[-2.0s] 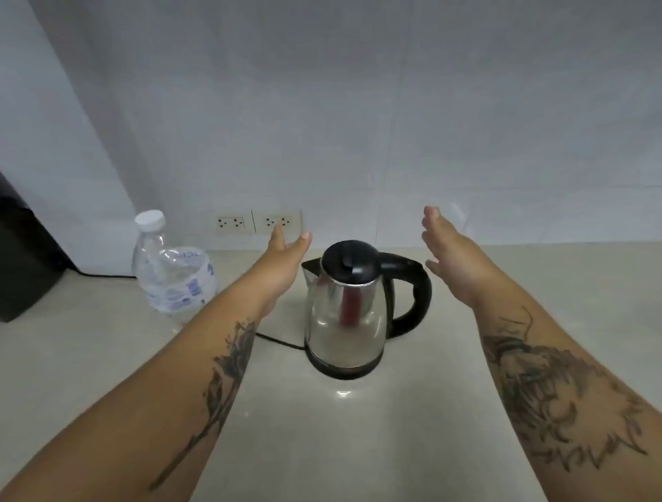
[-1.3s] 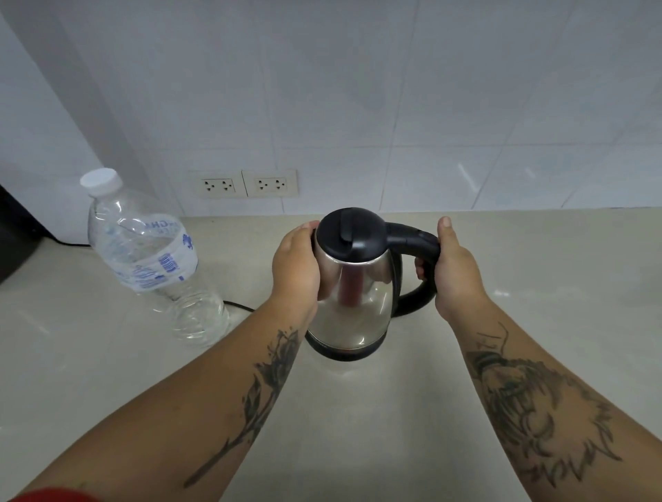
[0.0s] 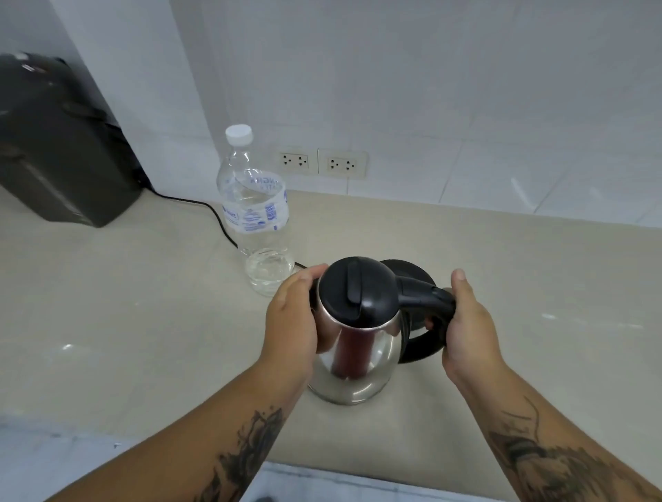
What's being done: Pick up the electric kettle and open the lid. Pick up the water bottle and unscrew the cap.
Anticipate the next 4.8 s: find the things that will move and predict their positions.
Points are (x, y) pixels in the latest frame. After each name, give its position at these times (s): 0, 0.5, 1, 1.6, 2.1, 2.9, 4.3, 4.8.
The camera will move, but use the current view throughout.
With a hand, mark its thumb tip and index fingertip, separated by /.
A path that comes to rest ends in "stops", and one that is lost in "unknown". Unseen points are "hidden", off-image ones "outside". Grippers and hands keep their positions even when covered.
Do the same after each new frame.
clear plastic water bottle: (258, 215) (258, 215) (258, 215) (258, 215) (258, 215) (256, 221) (235, 258) (202, 320)
white bottle cap: (239, 135) (239, 135) (239, 135) (239, 135) (239, 135) (239, 135) (339, 17) (487, 224)
left hand: (310, 277)/(334, 267) (308, 276)/(334, 266) (306, 279)/(333, 266) (307, 276)/(333, 268) (307, 274)/(331, 269) (283, 258)/(238, 221) (231, 310)/(244, 228) (183, 359)/(200, 290)
right hand: (455, 270)/(426, 306) (422, 235)/(410, 246) (354, 270)/(365, 268) (459, 263)/(436, 278) (497, 256)/(484, 237) (249, 132)/(267, 125) (344, 53)/(292, 12) (478, 234)/(463, 212)

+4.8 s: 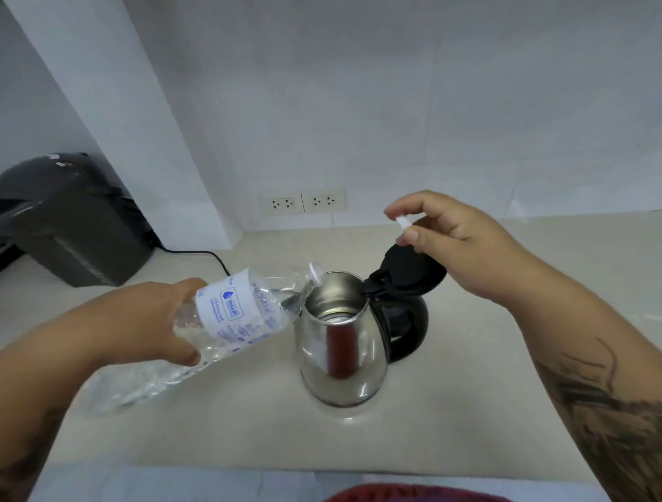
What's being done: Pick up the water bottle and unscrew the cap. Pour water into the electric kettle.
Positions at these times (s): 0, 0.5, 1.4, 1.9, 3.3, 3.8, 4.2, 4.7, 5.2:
white bottle cap: (404, 223) (402, 240) (403, 243) (402, 243) (402, 247) stops
left hand: (195, 365)/(205, 312) (181, 367)/(196, 312) (179, 359)/(198, 305) (178, 357)/(201, 303) (179, 357)/(202, 301) (178, 358)/(201, 303) (177, 359)/(199, 304) (177, 358)/(198, 303) (177, 355)/(199, 299)
right hand: (403, 232)/(383, 217) (400, 249)/(383, 234) (401, 250)/(384, 236) (401, 252)/(384, 236) (402, 255)/(383, 241) stops

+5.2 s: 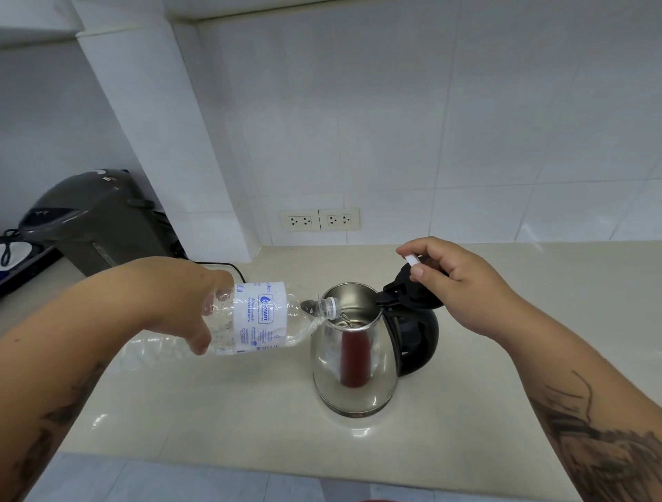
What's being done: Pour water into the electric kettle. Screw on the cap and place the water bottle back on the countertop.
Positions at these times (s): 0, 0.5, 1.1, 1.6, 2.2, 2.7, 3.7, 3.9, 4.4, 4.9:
clear plastic water bottle: (225, 324) (227, 320) (230, 312) (237, 312) (289, 286) (288, 284) (258, 250) (264, 260) stops
white bottle cap: (413, 260) (413, 260) (410, 262) (395, 258) (349, 196) (350, 203) (250, 204) stops
left hand: (208, 347)/(229, 299) (208, 345)/(227, 296) (206, 337)/(231, 287) (215, 340)/(239, 293) (278, 328)/(289, 272) (274, 319)/(287, 269) (274, 277)/(259, 248) (278, 285)/(260, 257) (280, 287)/(260, 261) (279, 319)/(276, 328)
right hand: (412, 267)/(395, 255) (412, 269)/(395, 255) (409, 267)/(391, 255) (392, 262)/(375, 251) (345, 203)/(328, 183) (335, 210)/(339, 205) (256, 220)/(273, 197) (259, 236)/(274, 214) (263, 243)/(277, 216) (313, 203)/(322, 190)

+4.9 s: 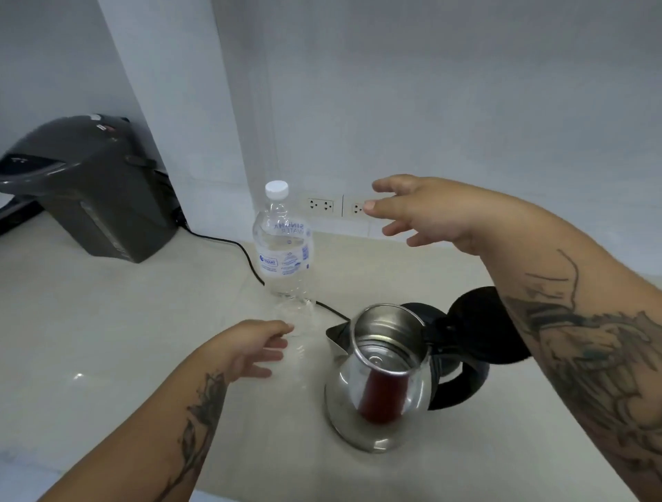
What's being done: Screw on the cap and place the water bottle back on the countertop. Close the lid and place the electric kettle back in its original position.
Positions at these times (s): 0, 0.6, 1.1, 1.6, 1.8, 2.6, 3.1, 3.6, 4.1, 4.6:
stainless steel electric kettle: (381, 381) (381, 381) (382, 380) (382, 382) (381, 377) (381, 379) (381, 376) (413, 372) (447, 298) (443, 304)
left hand: (293, 328)/(287, 335) (326, 304)/(338, 304) (334, 326)/(348, 308) (332, 329)/(348, 315) (331, 329)/(349, 316) (330, 330)/(357, 326) (328, 326)/(356, 327) (352, 302)/(385, 312) (404, 236)/(425, 254) (402, 245)/(424, 255)
right hand: (364, 205)/(371, 184) (533, 290)/(499, 290) (506, 328)/(486, 301) (409, 291)/(409, 255) (385, 304)/(383, 264) (395, 282)/(398, 270) (497, 310)/(458, 354) (538, 302)/(507, 343) (556, 241)/(535, 273) (543, 251)/(524, 279)

